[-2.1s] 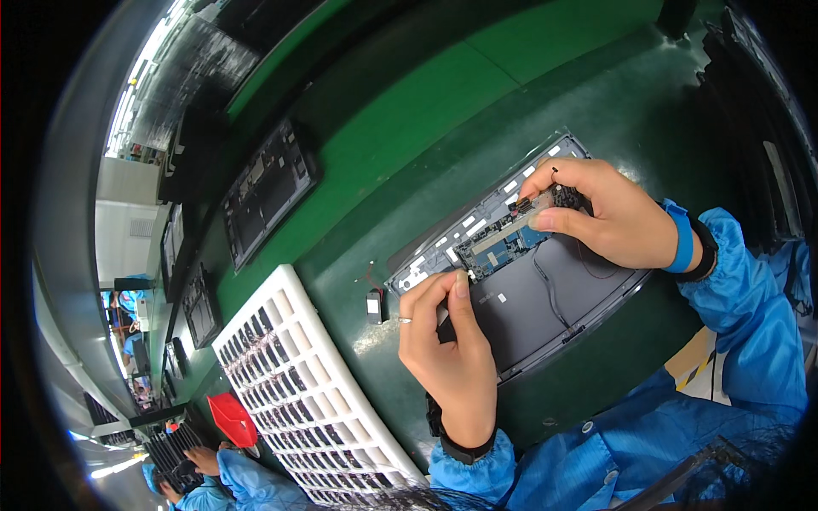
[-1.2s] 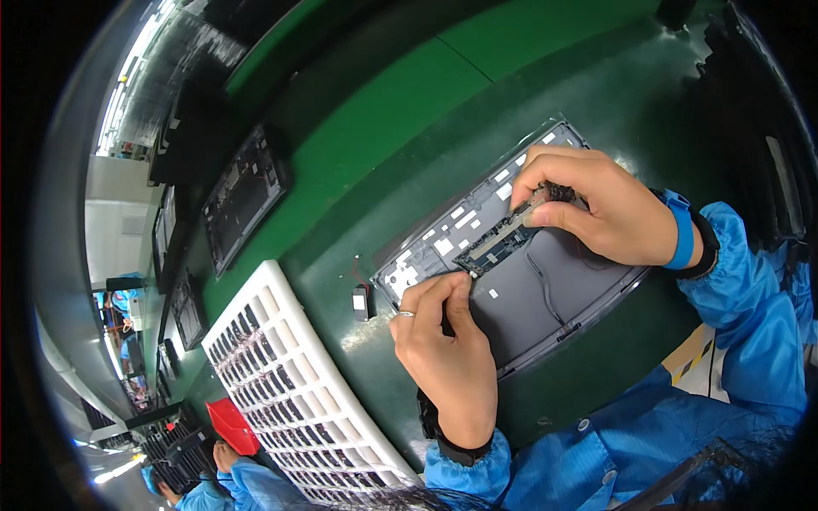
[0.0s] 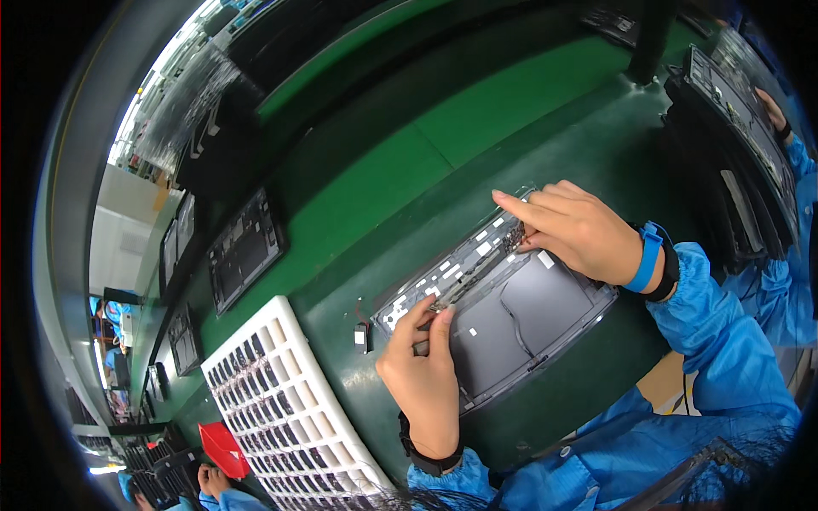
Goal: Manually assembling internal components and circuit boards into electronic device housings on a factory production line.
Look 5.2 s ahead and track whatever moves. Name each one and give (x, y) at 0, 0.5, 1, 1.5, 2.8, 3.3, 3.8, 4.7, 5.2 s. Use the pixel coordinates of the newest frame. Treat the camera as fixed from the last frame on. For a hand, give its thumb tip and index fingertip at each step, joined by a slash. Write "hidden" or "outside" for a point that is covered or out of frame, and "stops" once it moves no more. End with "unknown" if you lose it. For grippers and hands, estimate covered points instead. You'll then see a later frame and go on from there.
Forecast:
gray tablet housing: (501, 309) (501, 309) (501, 309) (501, 309) (501, 309) (499, 292) (498, 304) (323, 184) (323, 184)
blue circuit board: (479, 271) (461, 271) (466, 282) (464, 269) (476, 236) (469, 230) (483, 281) (307, 163) (307, 163)
gray tablet housing: hidden hidden (537, 60) (537, 60) (537, 60) (537, 60) (501, 69) (521, 134) (501, 283)
blue circuit board: hidden hidden hidden hidden (507, 49) (507, 49) (489, 50) (511, 92) (485, 259)
small speaker with white label: (362, 337) (362, 337) (362, 337) (362, 337) (362, 337) (362, 337) (362, 337) (362, 325) (362, 320)
left hand: (449, 310)/(428, 299) (445, 312)/(420, 282) (444, 317)/(433, 295) (494, 325)/(483, 283) (528, 329)/(495, 286) (559, 307)/(498, 264) (580, 329)/(533, 262) (381, 298)/(339, 287) (343, 323)/(337, 317)
right hand: (529, 240)/(495, 201) (526, 245)/(493, 220) (523, 252)/(502, 217) (505, 265)/(482, 228) (537, 258)/(522, 218) (523, 250)/(509, 204) (531, 63)/(571, 51) (621, 135)/(612, 124) (584, 319)/(600, 253)

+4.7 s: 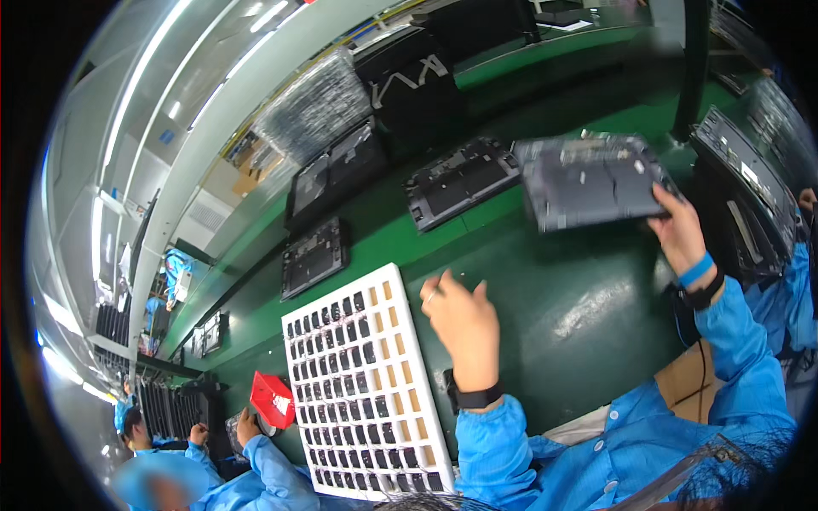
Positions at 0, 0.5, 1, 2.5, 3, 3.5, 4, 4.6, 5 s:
gray tablet housing: (594, 181) (562, 295) (577, 304) (576, 336) stops
blue circuit board: (591, 151) (562, 266) (575, 262) (567, 272) (574, 265) (582, 265) (586, 260) stops
small speaker with white label: (455, 305) (453, 304) hidden (463, 323) stops
left hand: (482, 282)/(451, 267) (441, 302)/(435, 298) (518, 284)/(510, 271) (529, 285)/(528, 285) (534, 284)/(533, 283) (544, 280)/(543, 275) (549, 275)/(549, 271) (552, 272)/(555, 268) (557, 273)/(559, 267)
right hand: (660, 185)/(655, 178) (627, 318)/(642, 274) (610, 283)/(606, 258) (581, 250)/(580, 235) (584, 263)/(573, 248) (590, 258)/(580, 249) (593, 253)/(582, 245) (596, 248)/(585, 242) (598, 247)/(587, 240)

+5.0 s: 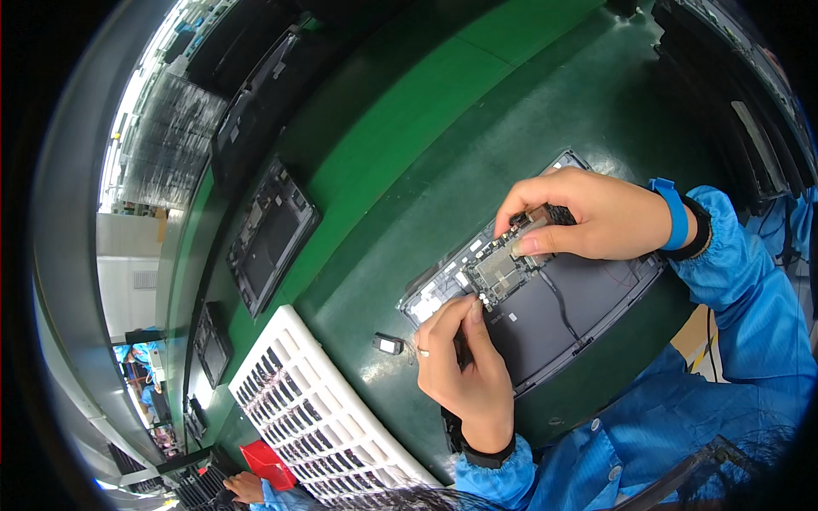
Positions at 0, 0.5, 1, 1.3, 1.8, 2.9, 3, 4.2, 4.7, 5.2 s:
blue circuit board: (514, 261) (521, 245) (520, 242) (529, 232) (600, 216) (534, 196) (534, 196) (547, 185) (521, 184) (528, 169)
left hand: (462, 310)/(463, 303) (478, 300)/(476, 291) (482, 295)/(480, 293) (499, 290)/(492, 281) (537, 288)/(538, 243) (493, 249)/(471, 232) (494, 248)/(471, 231) (526, 264)/(526, 216) (540, 271)/(534, 215) (529, 277)/(514, 211)
right hand: (523, 253)/(503, 238) (533, 244)/(514, 235) (530, 250)/(513, 239) (543, 235)/(528, 226) (581, 221)/(566, 141) (569, 185)/(535, 154) (569, 185)/(535, 153) (579, 190)/(547, 156) (538, 171)/(529, 160) (595, 306)/(602, 284)

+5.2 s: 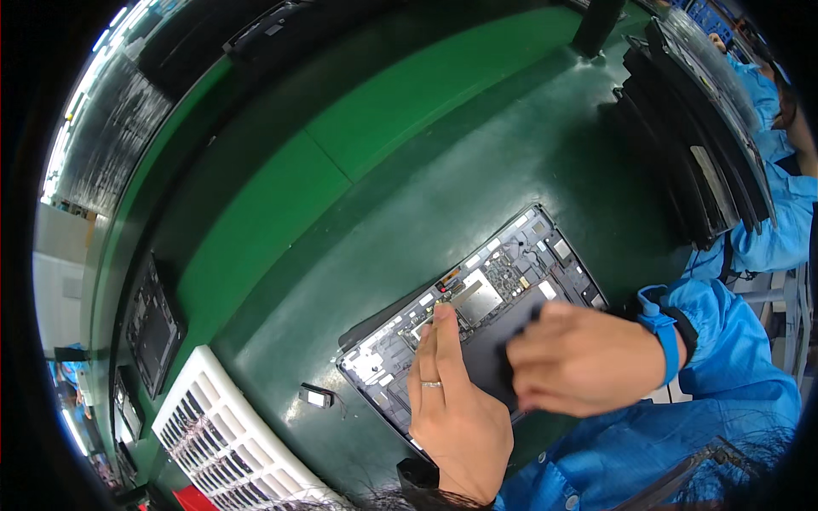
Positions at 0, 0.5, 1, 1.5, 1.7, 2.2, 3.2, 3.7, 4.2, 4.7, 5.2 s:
gray tablet housing: (473, 332) (473, 332) (473, 332) (473, 332) (483, 322) (463, 330) (200, 237) stops
blue circuit board: (470, 299) (470, 295) (474, 288) (471, 280) (471, 285) (448, 327) (180, 214) stops
gray tablet housing: (714, 107) (714, 107) (714, 107) (714, 107) (714, 107) (714, 107) (714, 107) (670, 95) (680, 92) (692, 92) (597, 129)
blue circuit board: hidden hidden hidden hidden hidden hidden (780, 161) (680, 115) (689, 97) (688, 103) (620, 152)
left hand: (456, 383)/(442, 314) (461, 389)/(464, 321) (482, 372)/(477, 319) (491, 350)/(480, 304) (514, 336)/(488, 295) outside (455, 342)/(427, 303) (686, 304)/(667, 241) (614, 276)/(584, 226) (543, 275)/(508, 224) (313, 385)/(298, 319)
right hand: (532, 416)/(541, 393) (533, 295)/(538, 271) (528, 288)/(495, 232) (508, 274)/(497, 237) (496, 234)/(499, 222) (563, 347)/(533, 294) (694, 297)/(702, 241) (719, 134)/(725, 108) (735, 131)/(721, 123) (745, 124)/(740, 115) (703, 121)/(680, 108)

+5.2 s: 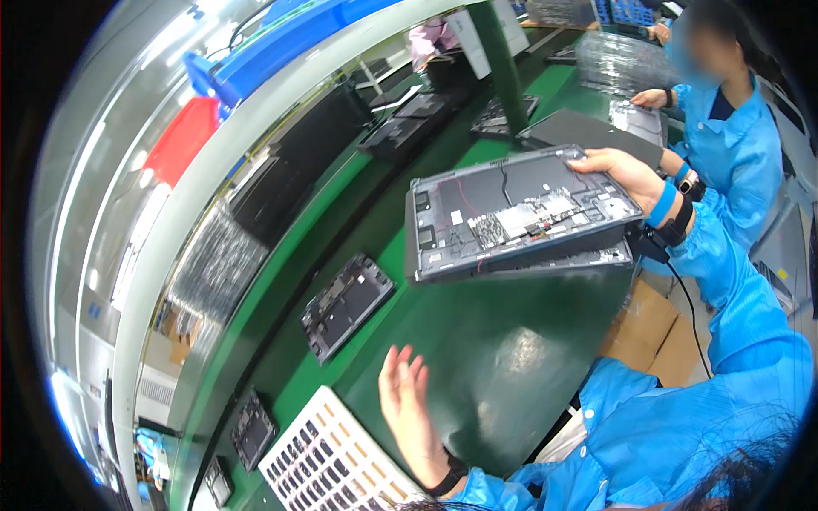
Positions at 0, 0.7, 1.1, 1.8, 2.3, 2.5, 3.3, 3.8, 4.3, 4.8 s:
gray tablet housing: (521, 211) (570, 143) (608, 133) (561, 172) (505, 315) (497, 329) (474, 314) (474, 314) (474, 314) (533, 297)
blue circuit board: (527, 220) (571, 153) (608, 142) (558, 192) (521, 331) (518, 337) (486, 332) (486, 332) (486, 332) (538, 265)
left hand: (399, 368)/(393, 349) (444, 339)/(397, 311) (412, 348)/(394, 326) (393, 402)/(373, 388) (390, 395)/(388, 396) (379, 391)/(374, 390) (438, 354)/(429, 342) (466, 340)/(453, 333) (427, 337)/(427, 339) (540, 369)/(534, 368)
right hand: (574, 162)/(561, 164) (633, 134)/(621, 137) (659, 126)/(651, 125) (624, 135)/(608, 135) (514, 260)/(503, 254) (509, 267)/(502, 241) (444, 307)/(442, 310) (446, 322)/(451, 321) (506, 319)/(514, 318) (557, 290)/(557, 270)

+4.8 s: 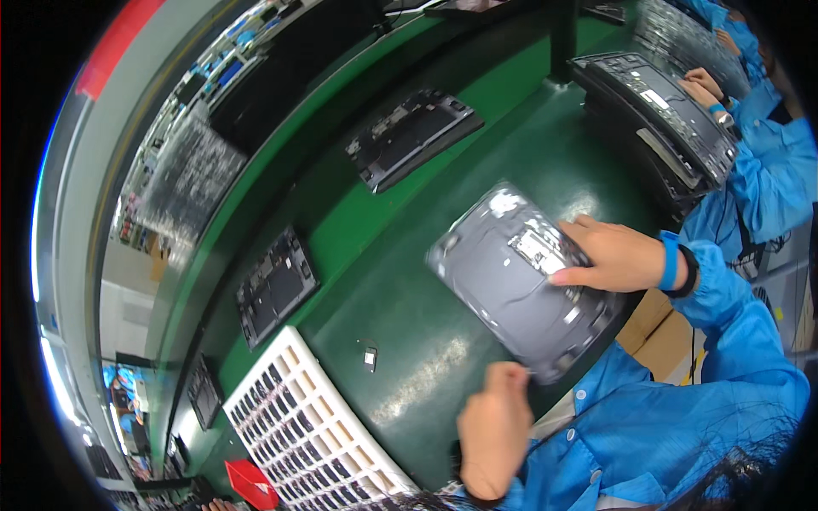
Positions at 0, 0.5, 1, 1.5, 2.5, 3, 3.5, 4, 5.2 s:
gray tablet housing: (524, 281) (501, 301) stops
blue circuit board: (541, 252) (474, 282) (472, 288) (471, 283) (476, 277) (475, 274) (473, 275) (472, 275) (469, 281)
left hand: (516, 375)/(509, 371) (461, 339)/(460, 339) (418, 311)/(420, 312) (443, 322)/(442, 324) (455, 318)/(453, 320) (453, 313)/(452, 317) (451, 309)/(450, 316) (450, 311)/(448, 318) (450, 319)/(448, 322)
right hand: (556, 285)/(560, 254) (508, 308)/(453, 266) (496, 305)/(471, 278) (501, 300)/(469, 273) (501, 293)/(470, 266) (501, 290)/(472, 261) (497, 291)/(470, 261) (495, 292)/(468, 262) (492, 294)/(465, 268)

